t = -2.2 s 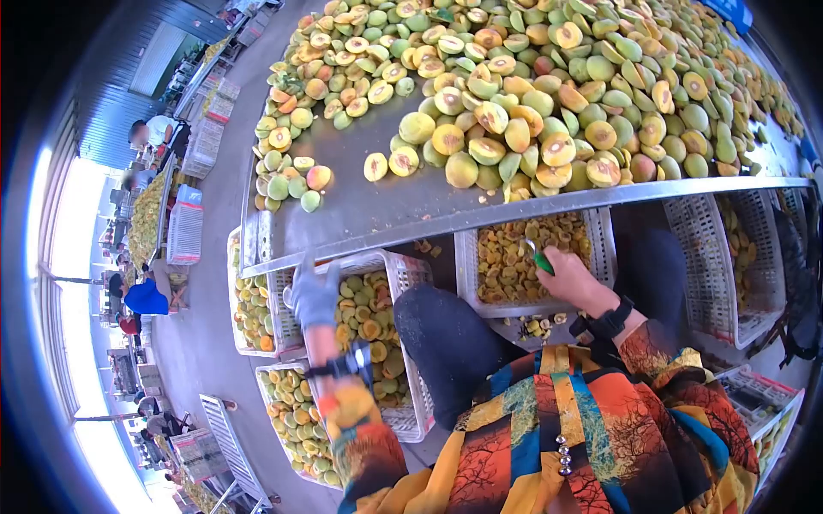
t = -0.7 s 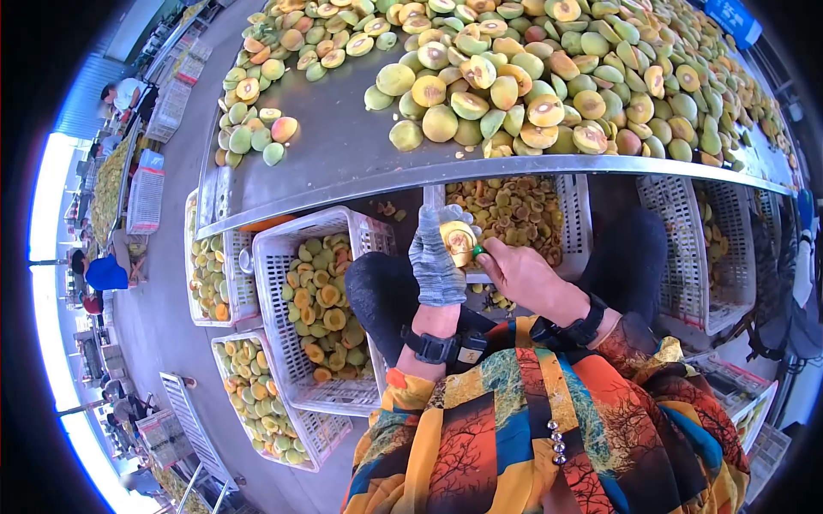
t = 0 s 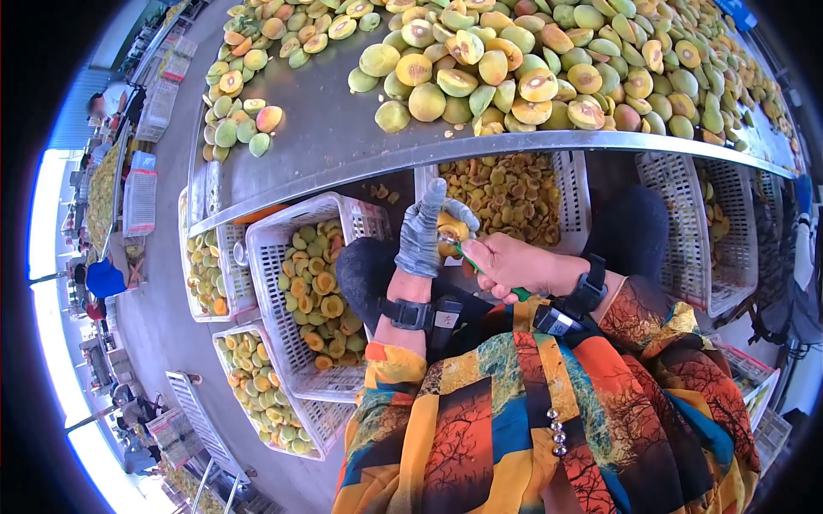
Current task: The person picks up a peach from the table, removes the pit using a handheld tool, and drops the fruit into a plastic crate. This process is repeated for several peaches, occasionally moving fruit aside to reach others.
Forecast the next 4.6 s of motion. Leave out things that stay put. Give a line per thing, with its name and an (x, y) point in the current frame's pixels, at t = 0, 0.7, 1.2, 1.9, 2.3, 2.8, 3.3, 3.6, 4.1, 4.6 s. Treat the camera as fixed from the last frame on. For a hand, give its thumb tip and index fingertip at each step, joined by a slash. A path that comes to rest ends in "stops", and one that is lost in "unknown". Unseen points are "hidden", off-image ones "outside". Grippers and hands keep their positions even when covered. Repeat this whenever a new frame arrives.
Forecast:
green-handled pitting tool: (468, 256) (476, 239) (467, 254) (488, 207) (492, 206) (477, 213) (516, 195) (546, 194) (440, 203) (453, 224)
yellow peach half: (450, 234) (451, 211) (454, 228) (453, 214) (459, 211) (454, 216) hidden hidden hidden hidden
yellow-green peach half: (392, 117) (392, 117) (392, 117) (392, 117) (392, 117) (392, 117) (392, 117) (399, 106) (413, 192) (431, 206)
left hand: (438, 188)/(462, 218) (413, 171)/(464, 185) (439, 167)/(469, 216) (414, 180)/(448, 188) (443, 198)/(439, 187) (461, 221)/(441, 197) (310, 202)/(285, 187) (405, 122)/(387, 87) (370, 167)/(405, 161) (396, 168)/(430, 170)
right hand: (465, 246)/(476, 279) (472, 229)/(473, 265) (462, 247)/(469, 286) (487, 212)/(502, 218) (487, 215)/(500, 219) (485, 219)/(498, 218) (514, 206)/(525, 197) (538, 204)/(544, 194) (445, 214)/(460, 217) (453, 232)/(464, 235)

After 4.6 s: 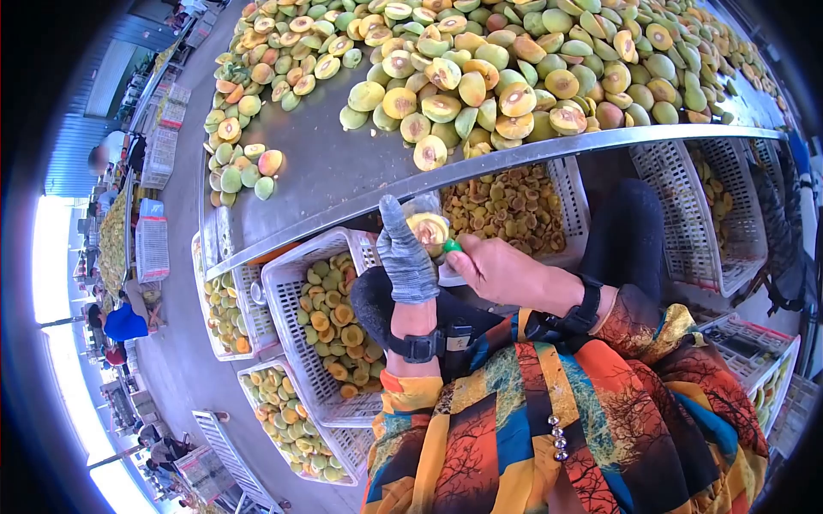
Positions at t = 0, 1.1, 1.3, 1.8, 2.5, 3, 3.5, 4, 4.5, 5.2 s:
green-handled pitting tool: (451, 247) (461, 254) (456, 256) (460, 263) (470, 254) (475, 233) (533, 203) (543, 208) (485, 194) (473, 238)
yellow-green peach half: (428, 233) (446, 243) (444, 245) (435, 242) (440, 239) (449, 243) hidden hidden hidden hidden
blushed yellow peach half: (431, 153) (431, 153) (431, 153) (431, 153) (431, 153) (431, 153) (431, 153) (446, 132) (472, 195) (461, 217)
left hand: (390, 202)/(424, 199) (415, 189)/(450, 207) (426, 197)/(458, 226) (397, 207)/(447, 215) (405, 210)/(440, 208) (418, 208)/(435, 212) (318, 285)/(313, 289) (455, 149)/(417, 129) (435, 218)/(420, 176) (419, 203)/(446, 194)
right hand: (452, 254)/(464, 255) (462, 260)/(478, 261) (457, 263)/(478, 287) (460, 256)/(471, 292) (472, 240)/(471, 280) (472, 238)/(486, 241) (533, 212)/(544, 211) (531, 220)/(546, 211) (473, 196)/(461, 211) (472, 240)/(477, 249)

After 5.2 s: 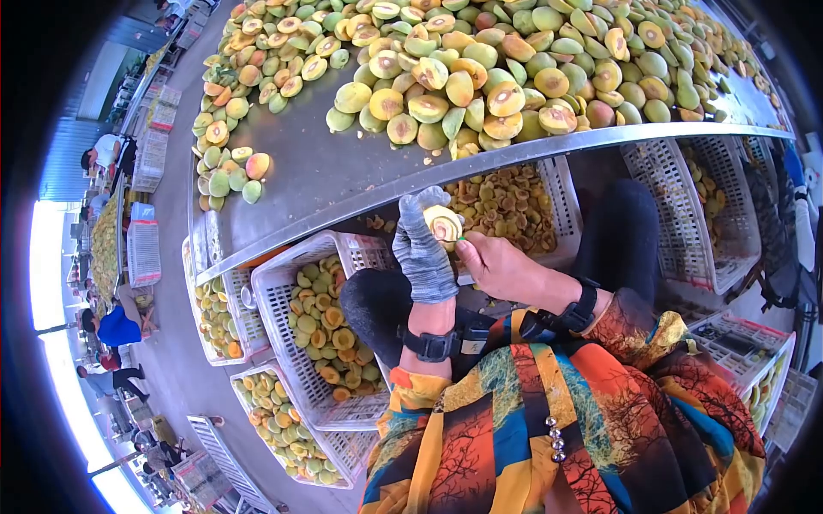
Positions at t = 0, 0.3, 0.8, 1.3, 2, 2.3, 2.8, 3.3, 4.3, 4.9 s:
green-handled pitting tool: (460, 242) (455, 261) (479, 249) (458, 235) (500, 221) (528, 215) (463, 186) (443, 232) (445, 286) (447, 240)
blushed yellow peach half: (442, 226) (441, 247) (431, 229) (435, 240) hidden hidden hidden hidden hidden hidden
small green peach half: (403, 128) (403, 128) (403, 128) (403, 128) (403, 128) (401, 115) (430, 192) (418, 222) (421, 249) (425, 233)
left hand: (404, 207)/(432, 197) (436, 202)/(455, 215) (393, 205)/(423, 203) (407, 210)/(425, 209) (325, 222)/(296, 206) (412, 130)/(392, 99) (422, 200)/(412, 180) (372, 203)/(410, 191) (384, 213)/(429, 203) (379, 205)/(425, 202)
right hand: (459, 244)/(465, 252) (453, 261)/(464, 280) (476, 227)/(472, 264) (459, 241)/(472, 249) (496, 232)/(506, 224) (521, 226)/(530, 218) (440, 200)/(447, 185) (446, 239)/(447, 230) (433, 262)/(442, 304) (450, 243)/(459, 272)

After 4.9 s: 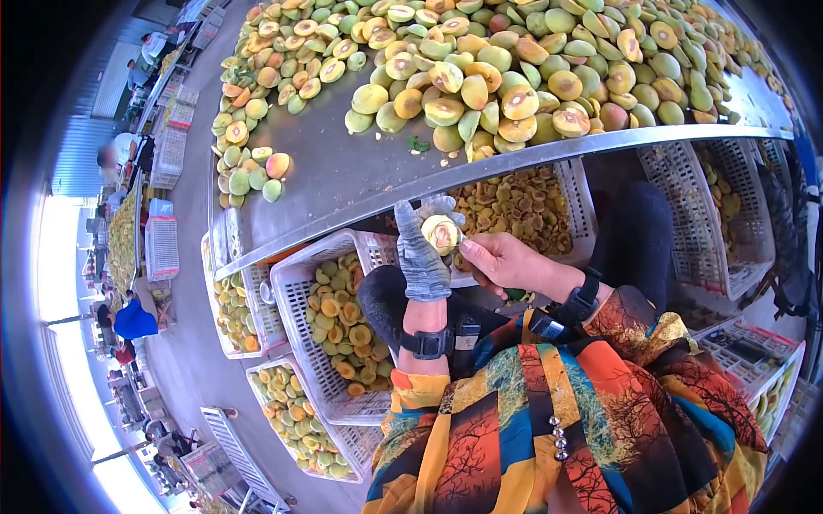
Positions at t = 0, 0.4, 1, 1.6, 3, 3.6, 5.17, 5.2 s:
green-handled pitting tool: (462, 240) (469, 275) (494, 255) (466, 220) (498, 192) (487, 226) (470, 255) (470, 256)
small green peach half: (440, 234) (440, 240) (402, 218) (444, 230) hidden hidden hidden hidden
large yellow peach half: (444, 111) (444, 111) (444, 111) (444, 111) (467, 213) (456, 227) (457, 233) (458, 234)
left hand: (395, 206)/(440, 204) (397, 213)/(447, 214) (358, 197)/(401, 193) (417, 200)/(434, 204) (441, 204)/(451, 204) (421, 206)/(452, 206) (432, 196)/(460, 207) (432, 196)/(461, 207)
right hand: (464, 244)/(472, 272) (458, 249)/(466, 287) (488, 264)/(507, 260) (466, 232)/(486, 230) (480, 206)/(477, 198) (491, 237)/(507, 230) (473, 263)/(481, 282) (474, 262)/(481, 283)

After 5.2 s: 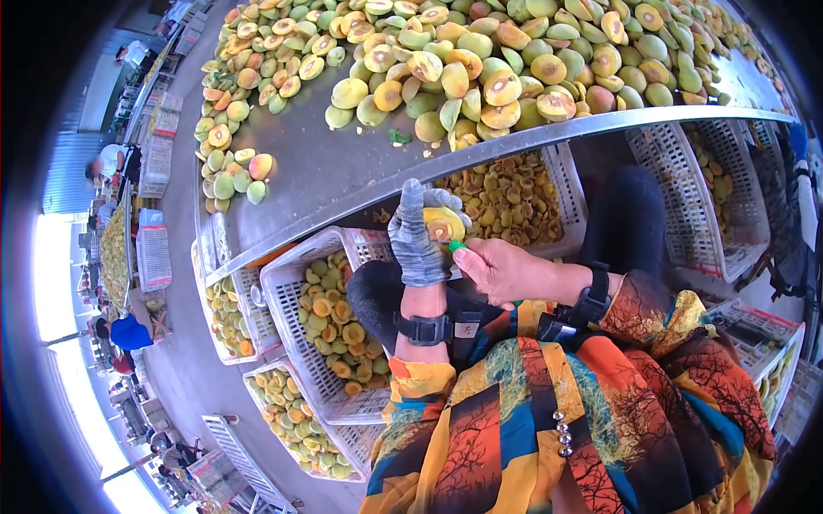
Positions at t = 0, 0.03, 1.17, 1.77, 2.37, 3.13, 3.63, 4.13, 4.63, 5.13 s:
green-handled pitting tool: (455, 247) (456, 247) (500, 225) (463, 224) (518, 211) (464, 215) (474, 221) (472, 231) (478, 264) (495, 209)
large yellow peach half: (442, 225) (443, 226) (409, 218) (442, 240) hidden hidden hidden hidden hidden hidden
green-skinned peach half: (431, 126) (431, 126) (431, 126) (431, 126) (431, 126) (431, 206) (453, 207) (456, 217) (452, 233) (427, 217)
left hand: (413, 187)/(443, 197) (413, 188)/(444, 198) (358, 207)/(392, 196) (413, 223)/(425, 215) (431, 140)/(420, 110) (385, 183)/(439, 185) (420, 172)/(455, 183) (441, 178)/(463, 183) (437, 191)/(464, 201) (383, 183)/(427, 188)
right hand: (459, 255)/(469, 274) (460, 254)/(468, 275) (492, 229)/(502, 223) (472, 228)/(490, 224) (513, 227)/(525, 214) (468, 224)/(477, 217) (480, 228)/(488, 226) (478, 238)/(483, 258) (468, 250)/(476, 284) (484, 218)/(487, 210)

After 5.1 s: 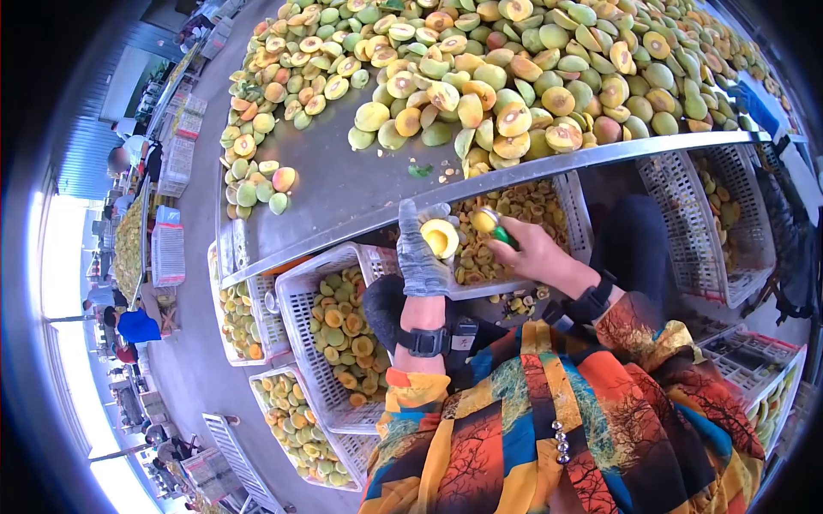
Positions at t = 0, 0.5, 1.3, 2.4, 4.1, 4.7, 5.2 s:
green-handled pitting tool: (502, 234) (478, 236) (532, 223) (468, 262) (507, 226) (534, 209) (461, 240)
green-skinned peach half: (438, 239) (461, 238) hidden hidden hidden hidden hidden
orange-yellow peach half: (408, 122) (408, 122) (408, 122) (442, 245) (386, 304) hidden hidden
pale green peach half: (392, 135) (392, 135) (392, 135) (392, 135) (392, 135) (404, 134) (438, 235)
left hand: (400, 205)/(440, 212) (436, 207)/(457, 215) (388, 135)/(367, 118) (396, 226)/(438, 219) (381, 283)/(375, 271) (410, 134)/(393, 124) (404, 215)/(433, 210)
right hand: (491, 243)/(495, 235) (474, 243)/(486, 249) (529, 235)/(539, 227) (471, 273)/(479, 265) (510, 240)/(522, 238) (530, 218)/(534, 209) (463, 248)/(477, 247)

